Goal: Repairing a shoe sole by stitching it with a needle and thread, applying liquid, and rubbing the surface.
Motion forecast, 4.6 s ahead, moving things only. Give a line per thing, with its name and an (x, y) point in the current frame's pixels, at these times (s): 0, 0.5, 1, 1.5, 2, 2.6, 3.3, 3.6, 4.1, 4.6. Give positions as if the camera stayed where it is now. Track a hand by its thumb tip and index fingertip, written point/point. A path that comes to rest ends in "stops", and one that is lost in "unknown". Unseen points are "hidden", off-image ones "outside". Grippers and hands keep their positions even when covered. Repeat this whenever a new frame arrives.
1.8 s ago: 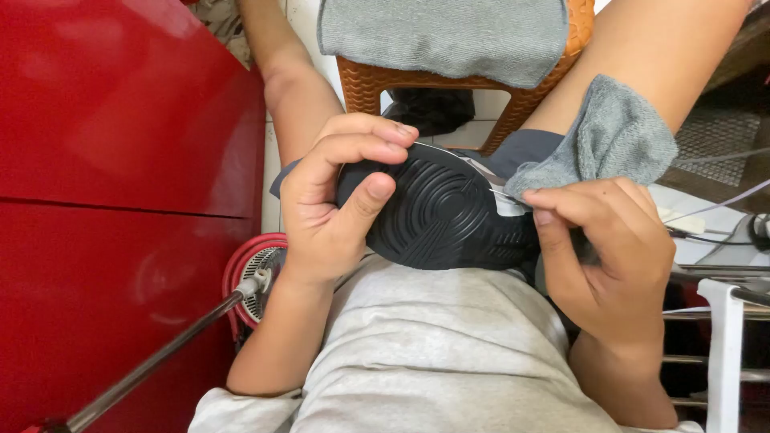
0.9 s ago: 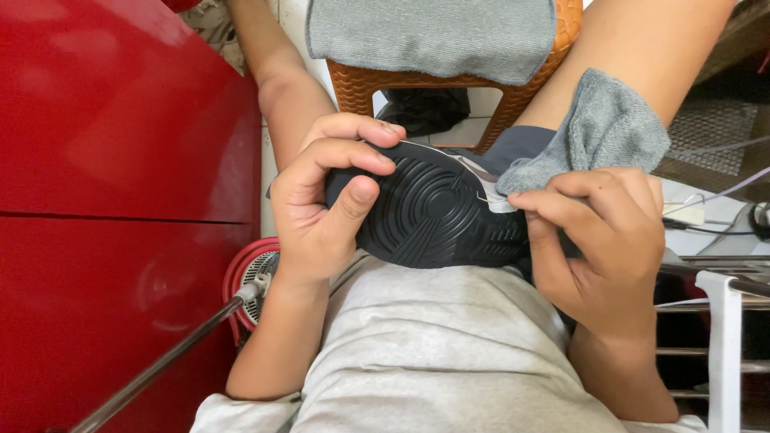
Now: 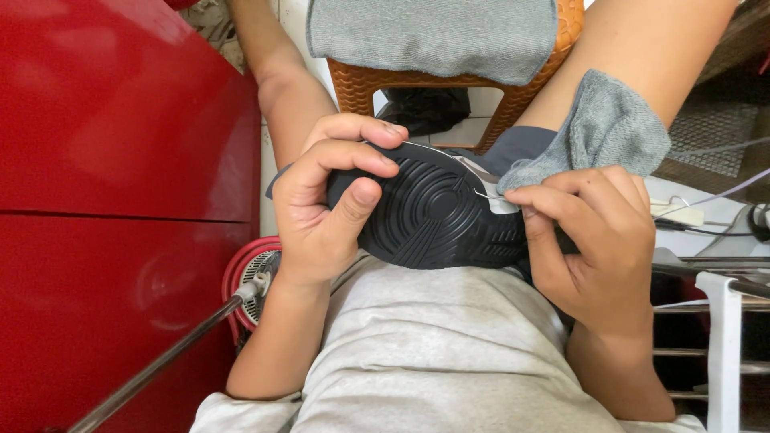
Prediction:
thin metal hooked needle tool: (553, 201) (552, 201) (556, 201) (552, 195) (571, 202) (563, 204) (574, 207) (562, 210) (533, 222) (533, 218)
left hand: (367, 183)/(387, 169) (369, 183)/(389, 169) (369, 183)/(389, 169) (371, 182)/(391, 168) (361, 173)/(380, 165) (353, 172)/(377, 155) (349, 168)/(376, 160) (346, 171)/(379, 160) (359, 188)/(396, 172) (359, 187)/(395, 171)
right hand: (532, 194)/(511, 201) (532, 196)/(508, 199) (535, 196)/(511, 204) (536, 188)/(505, 194) (552, 191)/(533, 194) (532, 197)/(518, 201) (548, 198)/(536, 203) (533, 207)/(518, 211) (504, 225)/(478, 225) (503, 220)/(478, 220)

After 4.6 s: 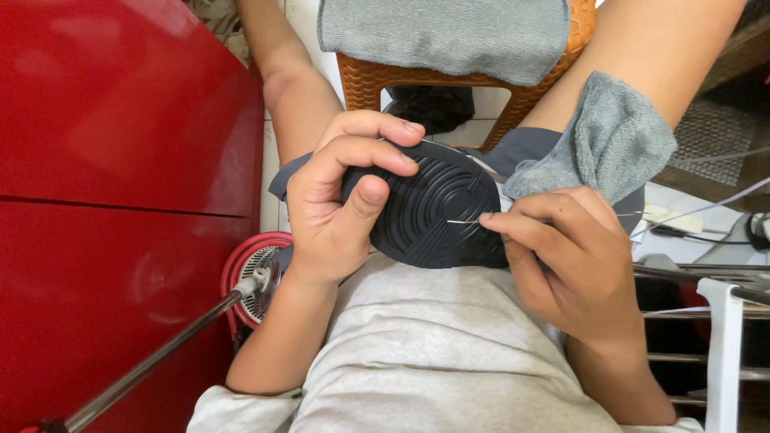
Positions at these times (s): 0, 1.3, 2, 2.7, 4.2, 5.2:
black-soled sneaker: (437, 207) (436, 206) (434, 205) (433, 204) (427, 205) (420, 201)
thin metal hooked needle tool: (541, 218) (545, 221) (542, 224) (541, 223) (527, 221) (517, 221)
left hand: (373, 181)/(407, 167) (376, 176)/(406, 165) (375, 174)/(407, 164) (387, 166)/(408, 169) (406, 198)/(401, 161) (388, 170)/(387, 169)
right hand: (511, 220)/(486, 219) (519, 219)/(492, 223) (512, 228)/(487, 230) (507, 224)/(488, 227) (488, 222)/(478, 226) (482, 223)/(471, 224)

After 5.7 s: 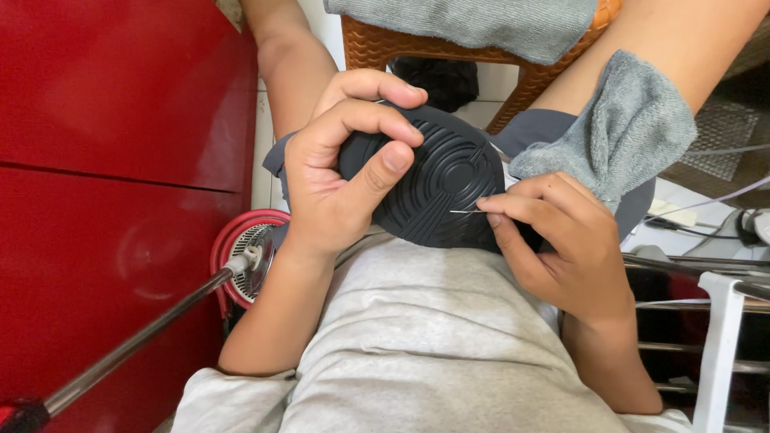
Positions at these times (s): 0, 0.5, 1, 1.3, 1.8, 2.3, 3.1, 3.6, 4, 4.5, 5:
black-soled sneaker: (437, 180) (435, 178) (433, 178) (431, 176) (427, 175) (425, 170) (431, 173) (434, 174) (433, 176) (433, 177) (434, 194)
thin metal hooked needle tool: (531, 207) (530, 206) (529, 206) (527, 205) (524, 208) (534, 209) (539, 208) (543, 204) (522, 219) (530, 215) (594, 207)
left hand: (404, 144)/(413, 136) (403, 141)/(411, 137) (400, 138)/(408, 135) (399, 135)/(403, 132) (390, 126)/(395, 124) (381, 116)/(386, 116) (391, 118)/(395, 117) (395, 119)/(400, 120) (395, 121)/(400, 121) (397, 124)/(401, 124) (338, 217)/(406, 100)
right hand: (494, 206)/(484, 207) (495, 207)/(482, 207) (494, 206)/(480, 206) (492, 208)/(479, 205) (488, 208)/(475, 206) (498, 205)/(487, 206) (506, 207)/(493, 207) (514, 197)/(486, 203) (493, 218)/(468, 225) (497, 217)/(478, 217) (567, 193)/(560, 195)

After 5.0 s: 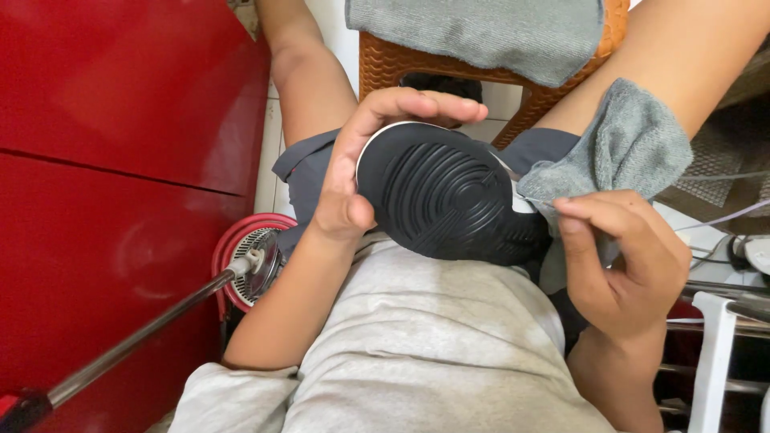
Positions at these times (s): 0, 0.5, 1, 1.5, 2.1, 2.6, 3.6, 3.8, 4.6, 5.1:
black-soled sneaker: (451, 200) (452, 134) (524, 129) (573, 155) (590, 165) (578, 162) (483, 112) (481, 112) (482, 109) (491, 116)
thin metal hooked needle tool: (596, 221) (621, 226) (630, 234) (688, 240) (725, 215) (731, 210) (592, 214) (582, 213) (584, 213) (723, 176)
left hand: (360, 216)/(428, 111) outside outside outside/(709, 55) (688, 17)/(723, 84) (679, 7)/(718, 70) outside/(556, 9) outside/(556, 9) outside/(550, 4) outside
right hand: (570, 207)/(563, 209) (583, 218)/(591, 202) (589, 223)/(593, 210) (664, 235)/(633, 216) (690, 190)/(684, 186) (703, 189)/(695, 181) (572, 203)/(566, 202) (561, 196)/(556, 193) (568, 198)/(559, 202) (703, 153)/(721, 120)

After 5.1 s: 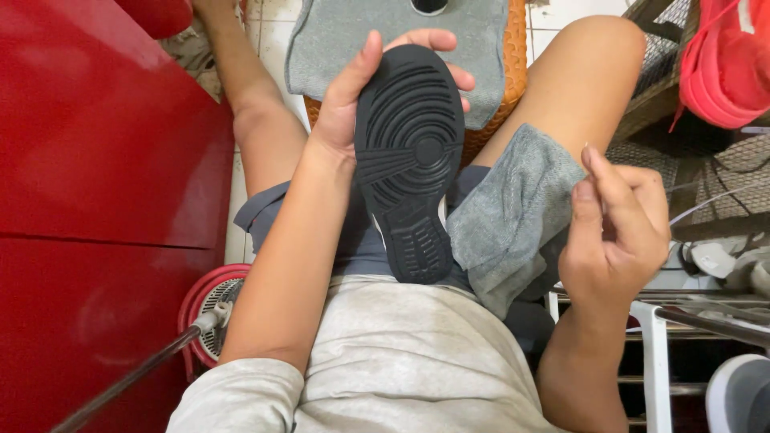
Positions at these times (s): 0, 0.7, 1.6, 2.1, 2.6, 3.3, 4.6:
black-soled sneaker: (409, 162) (378, 171) (323, 235) (340, 231) stops
thin metal hooked needle tool: (604, 198) (431, 85) (384, 151) (408, 158) (407, 162) (401, 154) (401, 155)
black bottle with white pump: (428, 5) (428, 5) outside (516, 143) (481, 169) (463, 183) (455, 178)
left hand: (374, 37)/(451, 46) (355, 59)/(419, 2) (330, 113)/(388, 69) (355, 110)/(416, 68) (352, 122)/(417, 75) (350, 120)/(411, 72) (359, 115)/(414, 71)
right hand: (587, 180)/(592, 153) (511, 21)/outside outside (700, 72)/(536, 78) (538, 131)/(499, 107) (465, 166)/(474, 140) (440, 165)/(469, 145)

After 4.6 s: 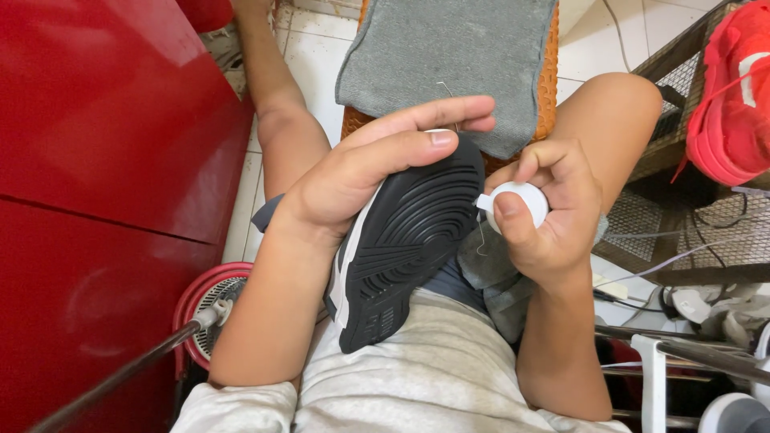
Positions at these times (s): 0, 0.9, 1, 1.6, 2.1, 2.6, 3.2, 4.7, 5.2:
black-soled sneaker: (403, 241) (403, 247) (406, 250) (432, 252) (458, 254) stops
thin metal hooked needle tool: (470, 180) (471, 185) (477, 187) (520, 163) (603, 268) (599, 259) (598, 265) stops
black bottle with white pump: (515, 207) (553, 49) (518, 40) (521, 50) stops
left hand: (445, 141)/(488, 108) (445, 150)/(488, 115) (447, 153)/(493, 118) (505, 170)/(543, 133) (540, 168)/(558, 181) stops
right hand: (501, 193)/(524, 178) (523, 15)/outside (492, 17)/(533, 1) (522, 171)/(528, 116) (578, 258)/(567, 253) (573, 250)/(558, 243) stops

